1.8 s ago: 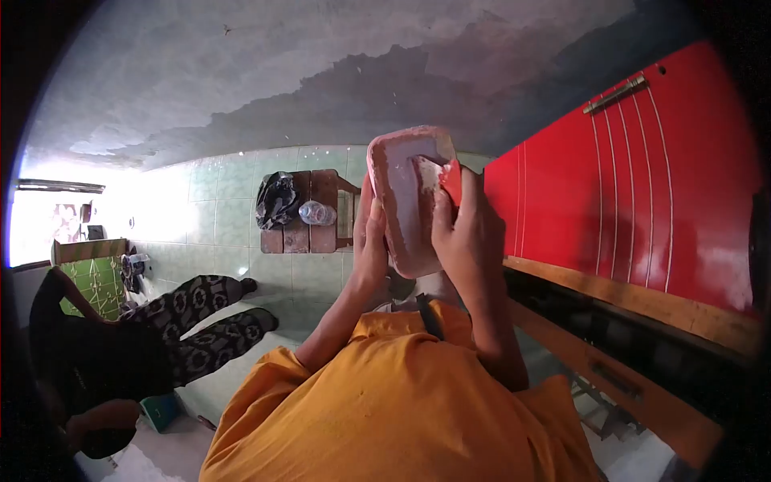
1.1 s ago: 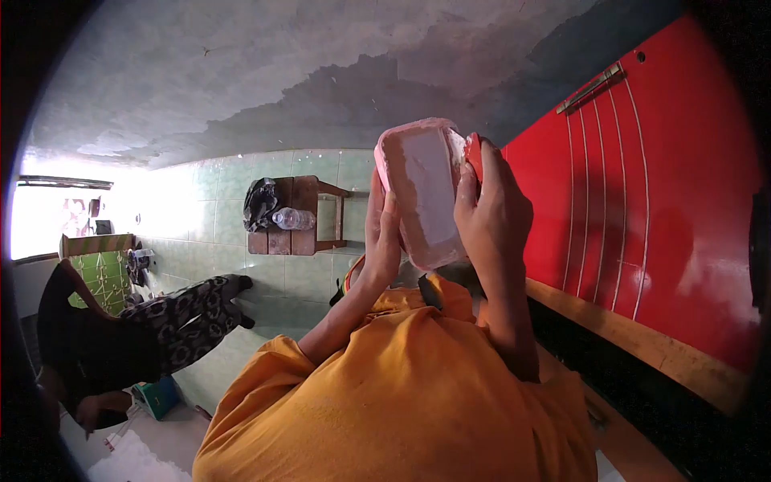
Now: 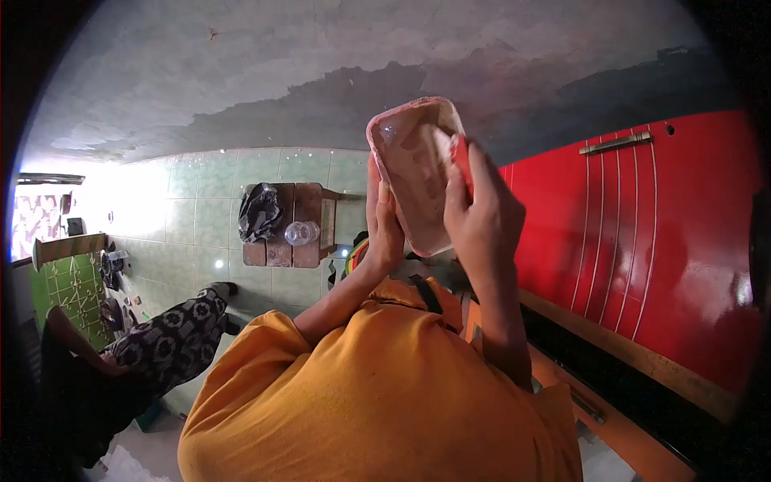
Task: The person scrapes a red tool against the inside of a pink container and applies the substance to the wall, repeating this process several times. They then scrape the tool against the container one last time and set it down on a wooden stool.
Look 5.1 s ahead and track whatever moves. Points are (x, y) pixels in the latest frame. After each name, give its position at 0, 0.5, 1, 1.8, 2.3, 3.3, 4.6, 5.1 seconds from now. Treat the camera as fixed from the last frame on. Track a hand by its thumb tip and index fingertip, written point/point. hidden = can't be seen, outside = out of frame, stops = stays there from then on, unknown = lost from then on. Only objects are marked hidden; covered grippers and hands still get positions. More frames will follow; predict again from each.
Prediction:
pink plastic container: (417, 175) (411, 174) (401, 173) (416, 182) (425, 187) (407, 252) hidden (383, 269)
red plastic scraper: (455, 154) (437, 142) (413, 151) (481, 187) (510, 203) (461, 150) (445, 108) (459, 120)
left hand: (380, 186)/(388, 154) (374, 171)/(377, 145) (375, 164)/(391, 148) (375, 168)/(392, 148) (397, 176)/(410, 154) (383, 245)/(392, 236) unknown
right hand: (455, 167)/(460, 139) (430, 152)/(437, 123) (419, 159)/(430, 134) (504, 179)/(507, 174) (533, 202)/(536, 192) (471, 152)/(469, 150) (445, 118)/(445, 104) (458, 129)/(459, 115)

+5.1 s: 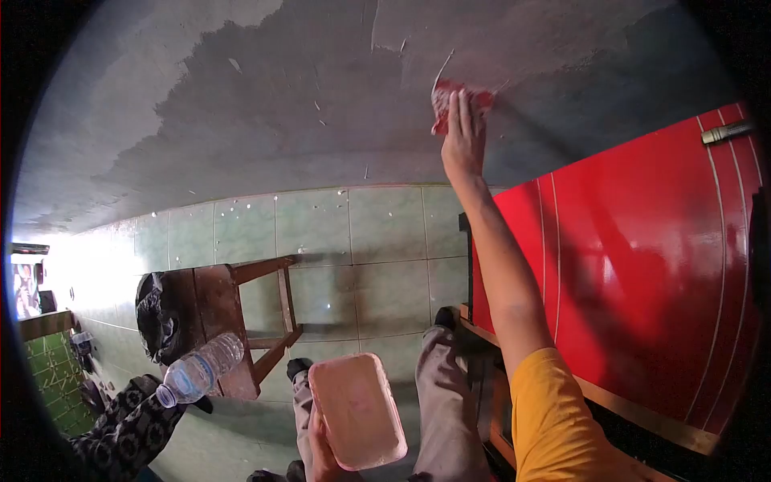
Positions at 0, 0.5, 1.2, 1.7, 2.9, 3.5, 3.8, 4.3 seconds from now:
pink plastic container: (358, 411) (367, 405) (370, 406) (377, 408) (380, 409) (351, 422) (341, 425) (353, 426)
red plastic scraper: (455, 105) (450, 83) (455, 136) (464, 127) (480, 120) (408, 109) (436, 67) (417, 34)
left hand: (319, 411)/(332, 392) (321, 406)/(332, 384) (322, 413)/(332, 390) (328, 421)/(336, 390) (334, 412)/(342, 385) (303, 433)/(316, 407) (290, 425)/(306, 402) (297, 428)/(318, 401)
right hand: (456, 123)/(455, 93) (453, 106)/(453, 73) (466, 147)/(468, 122) (476, 141)/(475, 113) (492, 142)/(486, 111) (429, 133)/(418, 99) (446, 91)/(443, 55) (429, 65)/(420, 23)

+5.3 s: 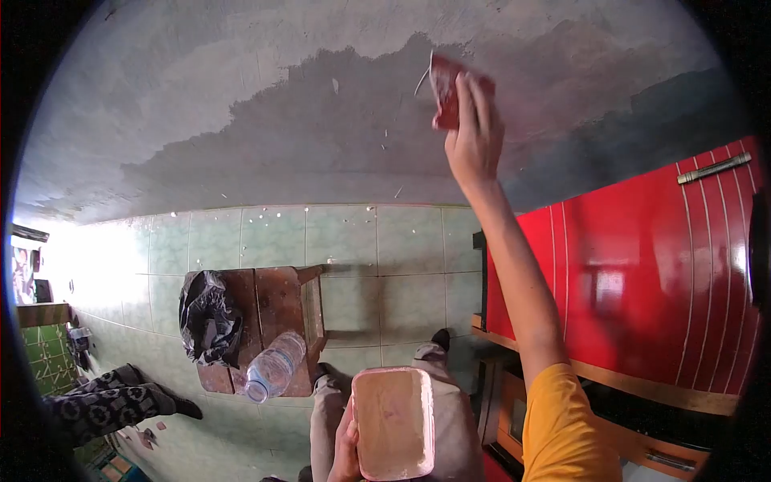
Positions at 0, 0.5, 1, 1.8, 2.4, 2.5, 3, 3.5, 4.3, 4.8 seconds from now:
pink plastic container: (393, 423) (380, 431) (380, 426) (390, 423) (408, 416) (407, 421) (400, 427) (400, 427) outside hidden
red plastic scraper: (453, 88) (469, 74) (447, 93) (447, 124) (444, 145) (450, 142) (460, 139) (450, 132) (578, 466) (679, 417)
left hand: (357, 417)/(361, 386) (350, 418)/(359, 388) (351, 413)/(361, 390) (356, 415)/(365, 397) (369, 418)/(381, 397) (365, 419)/(379, 399) (355, 435)/(364, 412) (354, 432)/(365, 410) unknown
right hand: (462, 114)/(462, 77) (467, 108)/(476, 68) (453, 120)/(455, 84) (451, 146)/(450, 113) (456, 166)/(451, 138) (463, 165)/(459, 135) (472, 154)/(469, 123) (461, 146)/(460, 121) (607, 463)/(598, 432) (688, 419)/(684, 398)

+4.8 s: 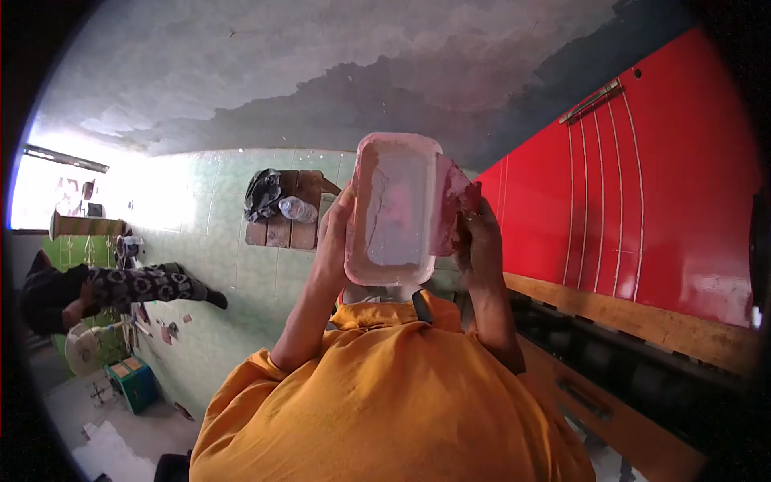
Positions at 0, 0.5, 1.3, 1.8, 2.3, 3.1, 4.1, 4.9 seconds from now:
pink plastic container: (394, 208) (403, 206) (346, 166) (355, 165) (340, 154) (342, 151) (387, 186) (379, 232)
red plastic scraper: (453, 205) (485, 185) (465, 161) (439, 164) (462, 150) (427, 177) (427, 208) (439, 142)
left hand: (343, 193)/(368, 175) (355, 187)/(379, 173) (300, 145)/(333, 136) (311, 144)/(345, 139) (314, 125)/(329, 113) (346, 121)/(355, 104) (371, 163)/(374, 162) (364, 218)/(364, 218)
right hand: (464, 210)/(459, 197) (494, 211)/(502, 199) (468, 180)/(476, 174) (412, 203)/(424, 178) (473, 155)/(500, 135) (438, 165)/(453, 139) (435, 203)/(438, 191) (446, 140)/(444, 141)

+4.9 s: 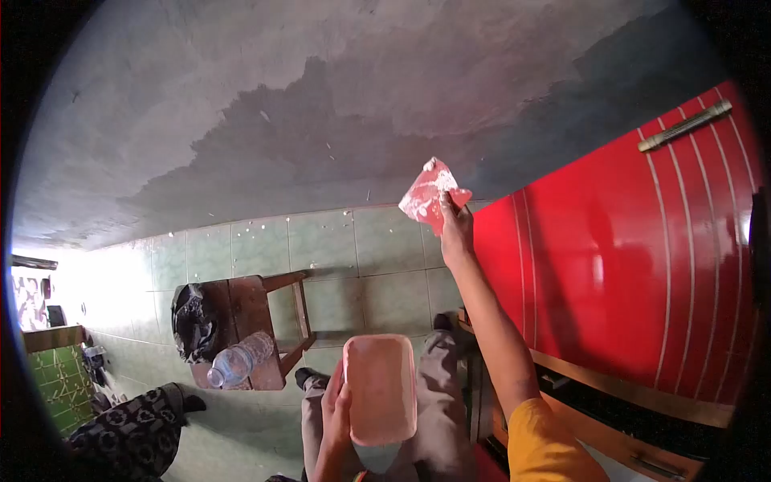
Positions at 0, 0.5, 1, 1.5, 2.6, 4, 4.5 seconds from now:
pink plastic container: (379, 389) hidden hidden hidden hidden (332, 424) (351, 411)
red plastic scraper: (432, 196) (388, 143) (376, 152) (363, 152) (320, 115) (372, 143) (392, 143)
right hand: (445, 192)/(438, 192) (386, 161)/(380, 140) (379, 168)/(372, 148) (374, 165)/(363, 142) (331, 135)/(322, 104) (379, 157)/(371, 133) (395, 161)/(389, 136)

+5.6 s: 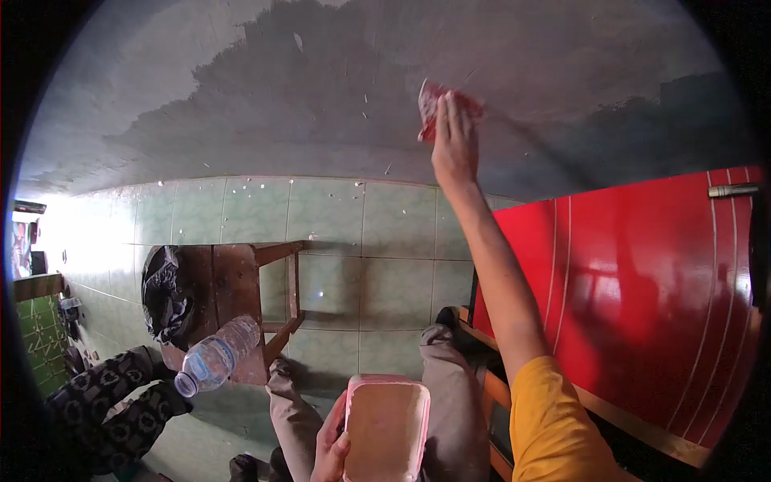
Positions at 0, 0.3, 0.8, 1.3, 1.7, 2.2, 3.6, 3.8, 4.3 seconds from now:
pink plastic container: (385, 430) (369, 425) outside hidden hidden hidden (441, 380) (421, 389) (355, 412)
red plastic scraper: (441, 108) (424, 156) outside (678, 469) hidden hidden (505, 470) (552, 364) (495, 126)
left hand: (350, 424)/(345, 388) (331, 424)/(324, 390) unknown
right hand: (443, 126)/(444, 96) (428, 160)/(431, 154) outside unknown

